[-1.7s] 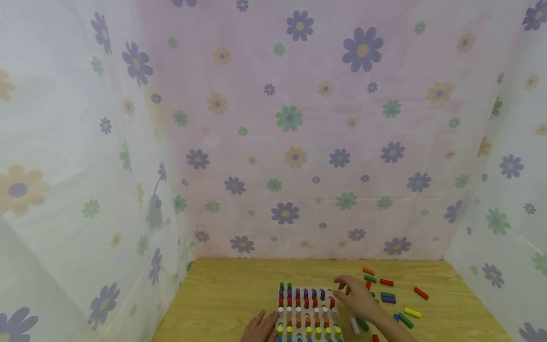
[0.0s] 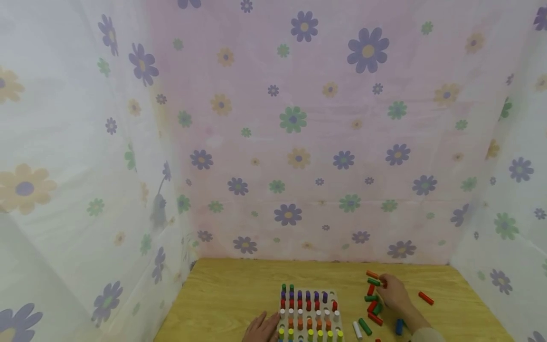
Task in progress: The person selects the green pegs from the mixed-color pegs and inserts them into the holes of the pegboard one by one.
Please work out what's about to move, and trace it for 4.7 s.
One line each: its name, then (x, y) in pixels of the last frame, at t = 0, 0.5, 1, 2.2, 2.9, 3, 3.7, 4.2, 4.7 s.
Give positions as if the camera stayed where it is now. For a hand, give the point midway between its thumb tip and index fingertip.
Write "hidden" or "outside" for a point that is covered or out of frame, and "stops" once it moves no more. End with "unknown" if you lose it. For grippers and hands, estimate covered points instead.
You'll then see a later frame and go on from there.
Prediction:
green peg: (373, 282) (373, 282) (373, 282) (379, 280) (374, 284) (373, 285) (354, 288) (334, 291) (319, 291)
right hand: (373, 284) (372, 286) (370, 288) (375, 285) (369, 288) (367, 289) (351, 287) (331, 288) (315, 288)

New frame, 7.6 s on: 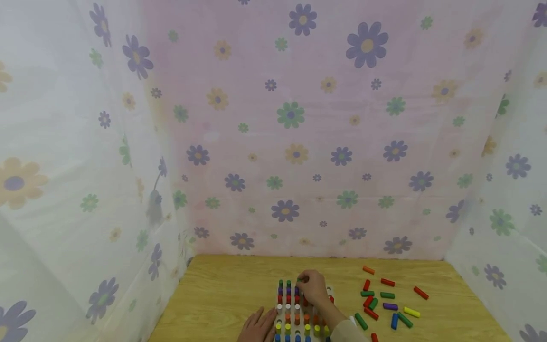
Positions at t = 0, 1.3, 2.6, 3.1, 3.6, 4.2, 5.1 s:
right hand: (291, 281) (292, 281) (290, 281) (292, 280) (296, 284) (316, 293) (365, 297)

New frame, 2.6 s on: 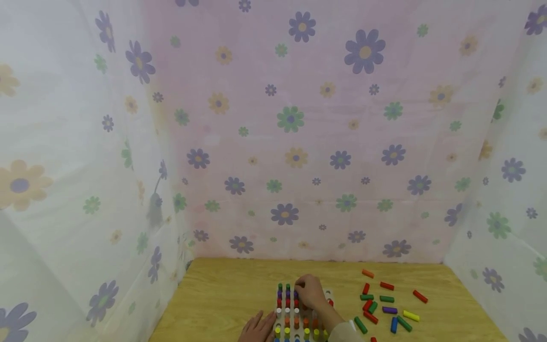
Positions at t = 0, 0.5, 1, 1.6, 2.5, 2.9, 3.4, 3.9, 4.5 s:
right hand: (289, 285) (291, 283) (295, 287) (316, 296) (365, 300) (383, 297) (386, 295) (382, 297) (381, 299)

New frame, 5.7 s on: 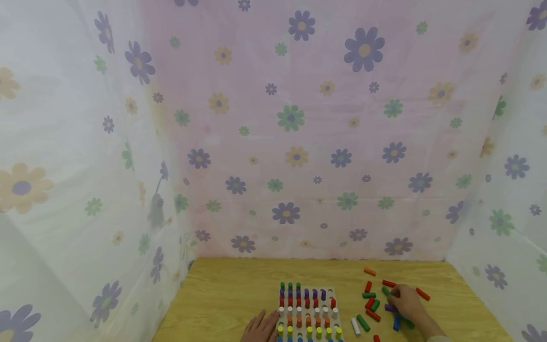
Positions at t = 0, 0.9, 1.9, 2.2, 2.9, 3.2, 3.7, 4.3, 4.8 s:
green peg: (386, 292) (381, 286) (362, 286) (357, 286) (342, 288) (334, 287) (324, 283) (312, 281) (308, 282)
right hand: (384, 298) (378, 291) (359, 286) (353, 286) (337, 286) (330, 284) (319, 281) (308, 278) (304, 279)

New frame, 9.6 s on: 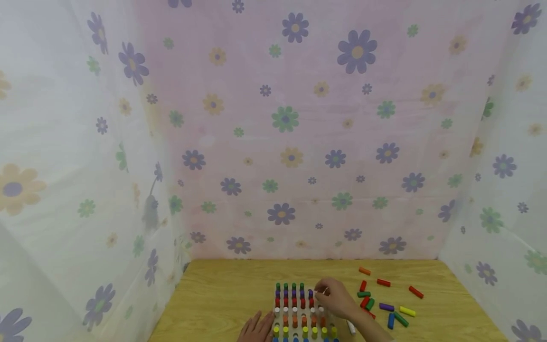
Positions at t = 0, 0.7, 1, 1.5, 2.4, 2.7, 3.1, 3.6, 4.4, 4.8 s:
right hand: (308, 293) (338, 297) (352, 296) (361, 293) (357, 294) (357, 295) (358, 296) (358, 297) (358, 294) (360, 289)

